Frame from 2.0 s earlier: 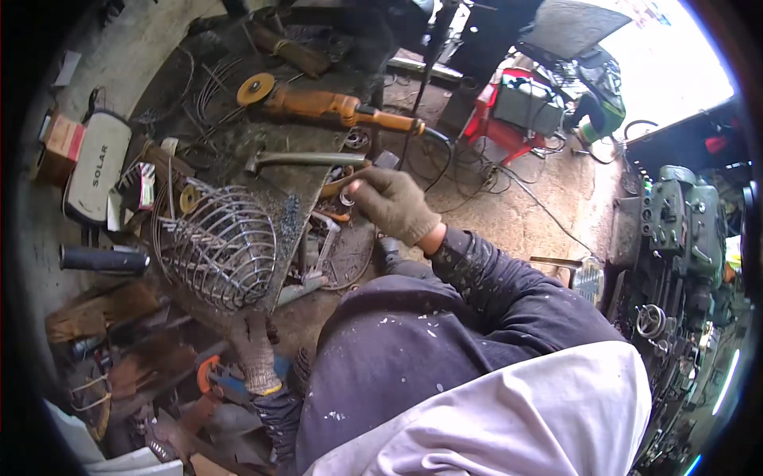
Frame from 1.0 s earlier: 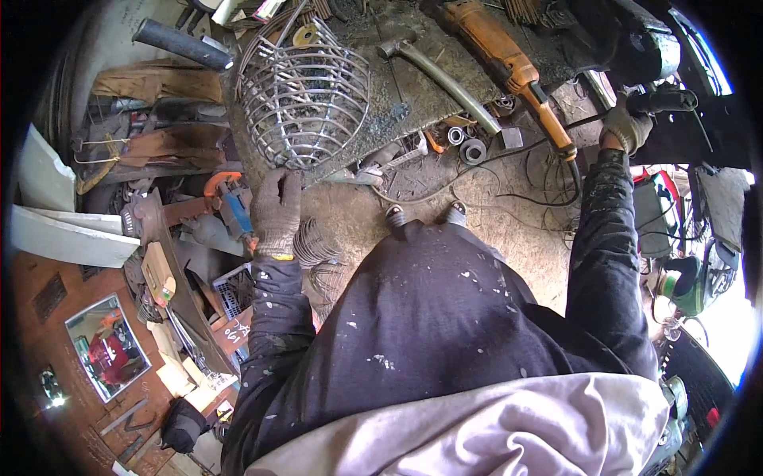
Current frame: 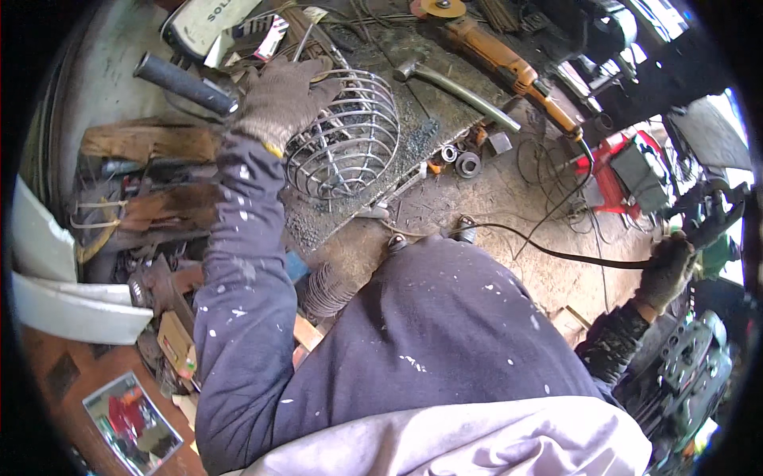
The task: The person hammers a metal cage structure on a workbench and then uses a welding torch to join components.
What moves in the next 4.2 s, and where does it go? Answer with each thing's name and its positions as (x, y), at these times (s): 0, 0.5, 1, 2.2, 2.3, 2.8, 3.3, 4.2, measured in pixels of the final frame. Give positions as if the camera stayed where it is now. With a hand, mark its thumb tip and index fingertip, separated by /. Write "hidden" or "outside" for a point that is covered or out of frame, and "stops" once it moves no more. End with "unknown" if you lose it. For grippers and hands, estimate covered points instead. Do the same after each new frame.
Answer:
curved welded metal rod cage: (342, 133) (344, 141) (342, 154) (339, 154) (340, 154) (338, 143) (338, 144) (351, 156)
welding electrode holder with cable: (701, 224) (631, 239) (528, 206) (487, 180) (487, 176) (483, 178) (495, 189) (487, 191)
left hand: (333, 84)/(314, 61) (334, 138)/(303, 130) (325, 159)/(297, 133) (313, 126)/(286, 124) (317, 123)/(289, 120) (313, 107)/(285, 111) (319, 110)/(288, 114) (332, 118)/(301, 118)
right hand: (682, 243)/(680, 233) (600, 267)/(605, 248) (505, 253)/(505, 214) (482, 219)/(480, 199) (478, 217)/(480, 188) (476, 216)/(473, 187) (483, 218)/(478, 194) (478, 222)/(475, 193)

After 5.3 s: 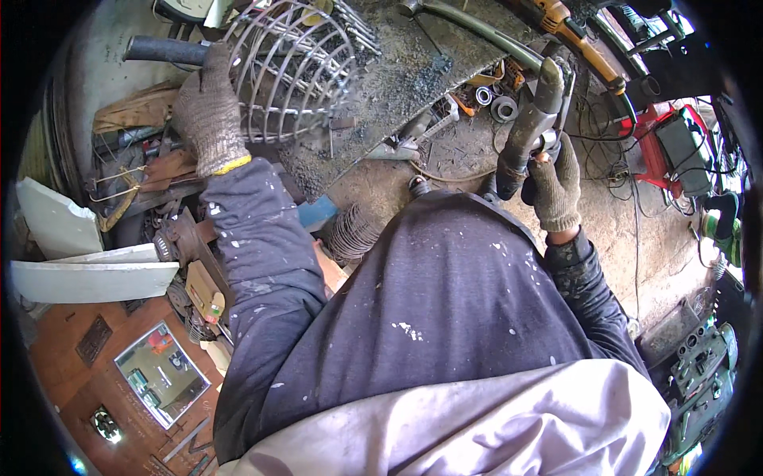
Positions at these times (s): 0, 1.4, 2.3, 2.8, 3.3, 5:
curved welded metal rod cage: (290, 74) (334, 77) (347, 87) stops
welding electrode holder with cable: (534, 131) (541, 142) (467, 118) (459, 115) (467, 112) (471, 118)
left hand: (217, 44)/(219, 72) (270, 54)/(256, 74) (301, 65)/(264, 83) (306, 66)/(266, 83) (307, 65)/(267, 82) (316, 54)/(277, 73)
right hand: (538, 153)/(534, 132) (541, 167)/(540, 140) (476, 151)/(488, 111) (472, 145)/(479, 106) (476, 146)/(485, 108) (485, 141)/(500, 123)

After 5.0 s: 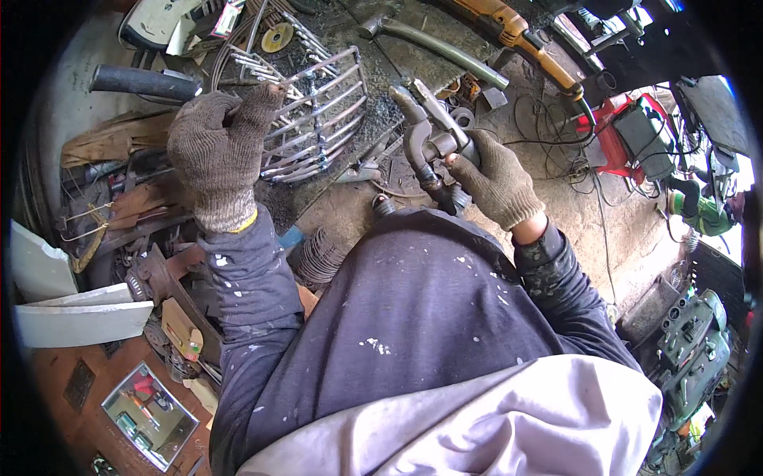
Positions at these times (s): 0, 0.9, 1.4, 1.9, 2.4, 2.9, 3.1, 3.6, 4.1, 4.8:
curved welded metal rod cage: (312, 119) (304, 132) (303, 133) (305, 128) (312, 128) (312, 122) (306, 120) (290, 122) (294, 116) (297, 127)
welding electrode holder with cable: (433, 138) (452, 137) (479, 126) (500, 113) (489, 129) (506, 140) (506, 146) (498, 132) (485, 138) (486, 140)
left hand: (279, 87)/(240, 107) (295, 90)/(249, 121) (298, 94)/(254, 115) (288, 97)/(250, 117) (285, 97)/(257, 110) (260, 99)/(234, 113) (257, 98)/(235, 116) (225, 112)/(219, 124) (227, 100)/(221, 108) (250, 122)/(226, 132)
right hand: (448, 161)/(460, 140) (466, 167)/(469, 128) (483, 161)/(492, 134) (493, 155)/(494, 135) (474, 168)/(478, 145) (484, 182)/(481, 154) (492, 180)/(485, 162) (482, 168)/(478, 154) (472, 174)/(470, 155) (473, 174)/(471, 157)

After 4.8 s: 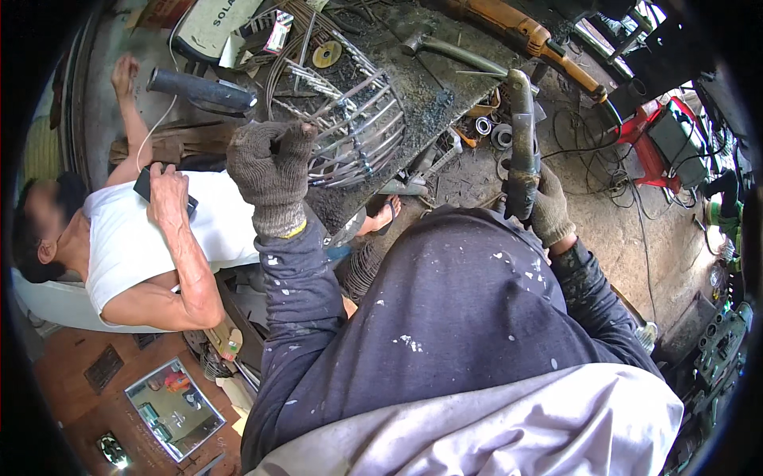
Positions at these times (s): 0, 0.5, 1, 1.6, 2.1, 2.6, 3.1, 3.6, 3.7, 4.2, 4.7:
curved welded metal rod cage: (352, 129) (338, 147) (349, 151) (342, 152) (339, 151) (352, 143) (349, 142) (353, 139) stops
welding electrode holder with cable: (522, 145) (538, 146) (545, 154) (544, 156) (536, 150) (543, 147) (542, 148) (540, 147) (539, 147) (534, 146) (532, 148)
left hand: (310, 121)/(287, 131) (236, 158)/(239, 158) (246, 172)/(237, 155) (237, 160)/(249, 161) (253, 151)/(259, 161) (265, 136)/(265, 147) (269, 127)/(274, 143) (315, 121)/(288, 140) (317, 119)/(289, 140) (330, 123)/(300, 139) (319, 130)/(302, 144)
right hand: (512, 177)/(510, 163) (525, 174)/(518, 161) (529, 181)/(526, 170) (530, 181)/(526, 166) (525, 178)/(519, 161) (525, 177)/(522, 164) (528, 176)/(525, 159) (528, 180)/(525, 164) (528, 179)/(524, 165) (523, 179)/(519, 169) (521, 182)/(519, 170)

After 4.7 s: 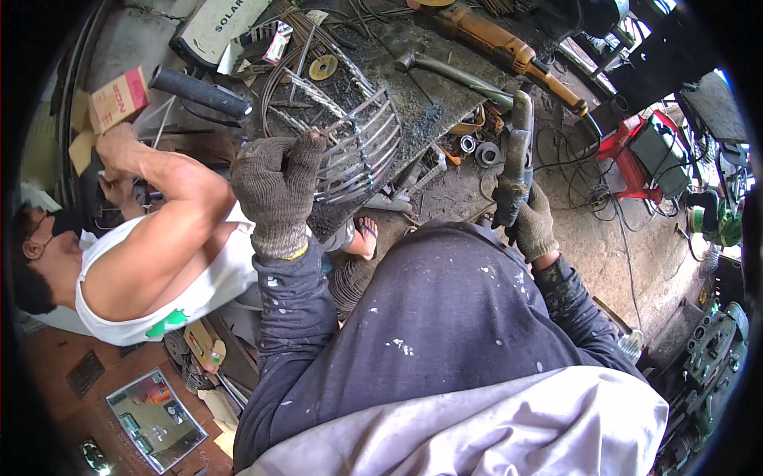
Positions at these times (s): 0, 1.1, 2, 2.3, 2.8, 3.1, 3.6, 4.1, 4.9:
curved welded metal rod cage: (353, 149) (351, 147) (347, 147) (345, 147) (349, 149) (351, 151) (350, 154) (343, 171) (351, 169)
welding electrode holder with cable: (516, 158) (525, 163) (695, 92) (677, 45) (647, 24) (644, 31) (626, 29) stops
left hand: (319, 135)/(300, 148) (312, 132)/(296, 145) (298, 133)/(282, 154) (292, 137)/(279, 159) (299, 143)/(283, 158) (306, 143)/(286, 158) (310, 147)/(291, 159) (316, 151)/(299, 168) (252, 170)/(273, 159)
right hand: (505, 192)/(504, 182) (513, 191)/(509, 182) (677, 89)/(681, 93) (659, 33)/(671, 50) (628, 21)/(641, 33) (616, 31)/(630, 42) (532, 109)/(529, 88) (351, 177)/(362, 136) (453, 179)/(411, 130)

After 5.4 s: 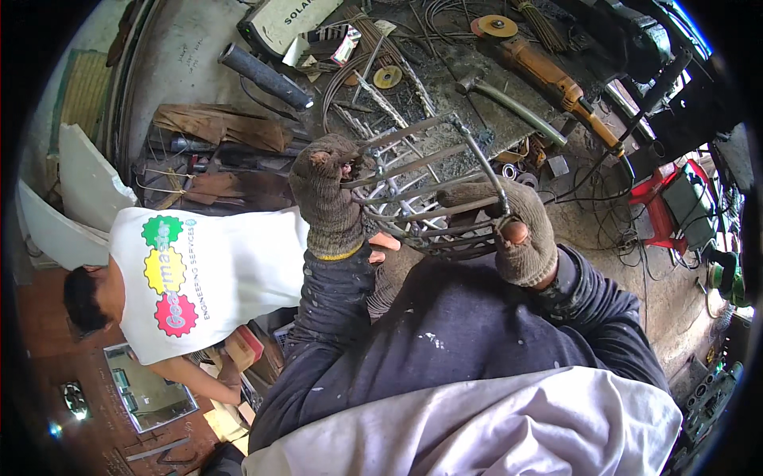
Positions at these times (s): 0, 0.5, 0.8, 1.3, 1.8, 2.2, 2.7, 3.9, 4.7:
curved welded metal rod cage: (427, 188) (426, 164) (429, 166) (437, 170) (448, 192) (448, 200) (444, 176) (433, 155) (445, 159)
left hand: (335, 153)/(335, 153) (327, 147)/(344, 142) (341, 147)/(346, 143) (346, 146)/(356, 147) (418, 162)/(398, 165) (411, 167)/(401, 167) (404, 153)/(384, 155) (412, 109)/(403, 98) (373, 128)/(379, 119)
right hand: (515, 233)/(451, 195) (528, 185)/(454, 164) (524, 182)/(465, 163) (540, 178)/(470, 164) (507, 149)/(496, 148) (526, 170)/(493, 165) (527, 138)/(502, 127) (431, 166)/(438, 98) (533, 141)/(518, 141)

